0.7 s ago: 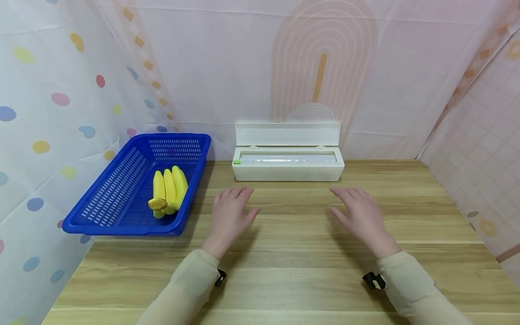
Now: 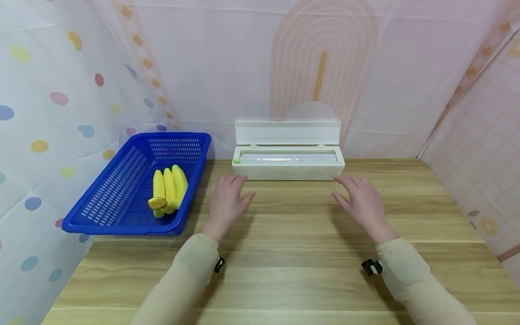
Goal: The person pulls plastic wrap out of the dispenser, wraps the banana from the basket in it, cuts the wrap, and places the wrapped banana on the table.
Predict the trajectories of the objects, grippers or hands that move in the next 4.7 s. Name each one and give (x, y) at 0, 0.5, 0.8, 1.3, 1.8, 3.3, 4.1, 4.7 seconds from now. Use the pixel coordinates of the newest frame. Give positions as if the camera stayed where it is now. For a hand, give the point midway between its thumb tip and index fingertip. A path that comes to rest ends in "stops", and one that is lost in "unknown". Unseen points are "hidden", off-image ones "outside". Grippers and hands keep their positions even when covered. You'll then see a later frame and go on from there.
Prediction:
left hand: (239, 185) (239, 173) (237, 170) (235, 170) (238, 167) (246, 161) stops
right hand: (321, 185) (321, 177) (320, 173) (317, 176) (314, 171) (306, 159) stops

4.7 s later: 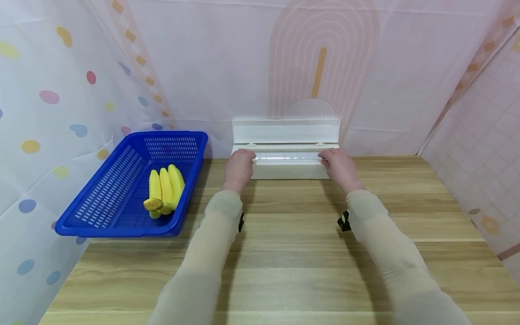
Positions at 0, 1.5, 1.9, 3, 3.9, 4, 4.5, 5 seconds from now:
left hand: (242, 160) (239, 161) (239, 159) (237, 159) (237, 156) (236, 155) (236, 153) (234, 147)

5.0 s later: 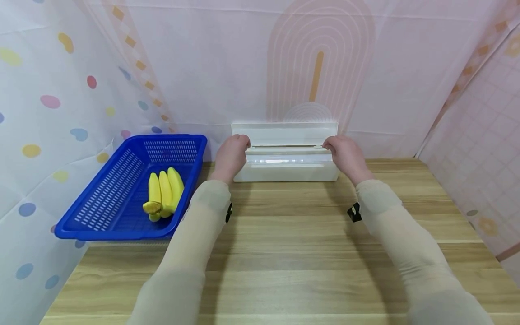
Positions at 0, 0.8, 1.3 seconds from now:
left hand: (233, 149) (232, 142) (231, 137)
right hand: (314, 147) (316, 139) (317, 135)

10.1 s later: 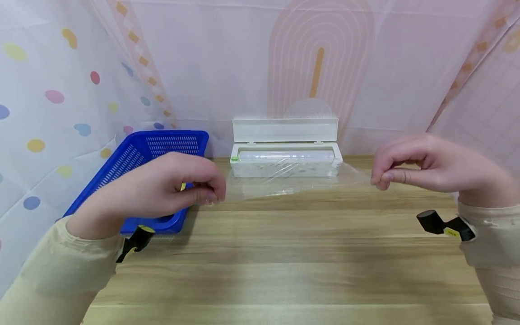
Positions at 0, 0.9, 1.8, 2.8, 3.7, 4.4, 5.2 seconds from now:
clear plastic wrap: (292, 177) (291, 206) (289, 223) (289, 226) stops
left hand: (207, 200) (215, 243) (224, 278) (228, 284) stops
right hand: (369, 182) (356, 240) (335, 275) (329, 283) (329, 285) (331, 286) (313, 234)

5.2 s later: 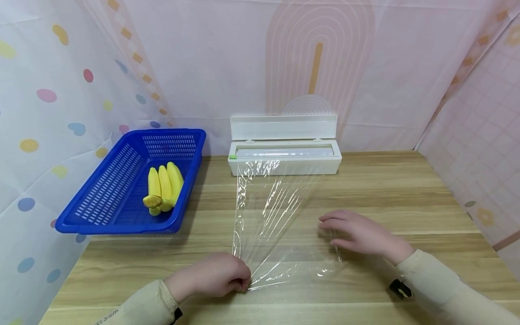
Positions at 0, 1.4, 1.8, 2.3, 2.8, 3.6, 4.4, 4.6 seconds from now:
left hand: (229, 287) (231, 290) (229, 282) (223, 260) (216, 231) (182, 200) (156, 187) (155, 188)
right hand: (312, 233) (314, 254) (315, 255) stops

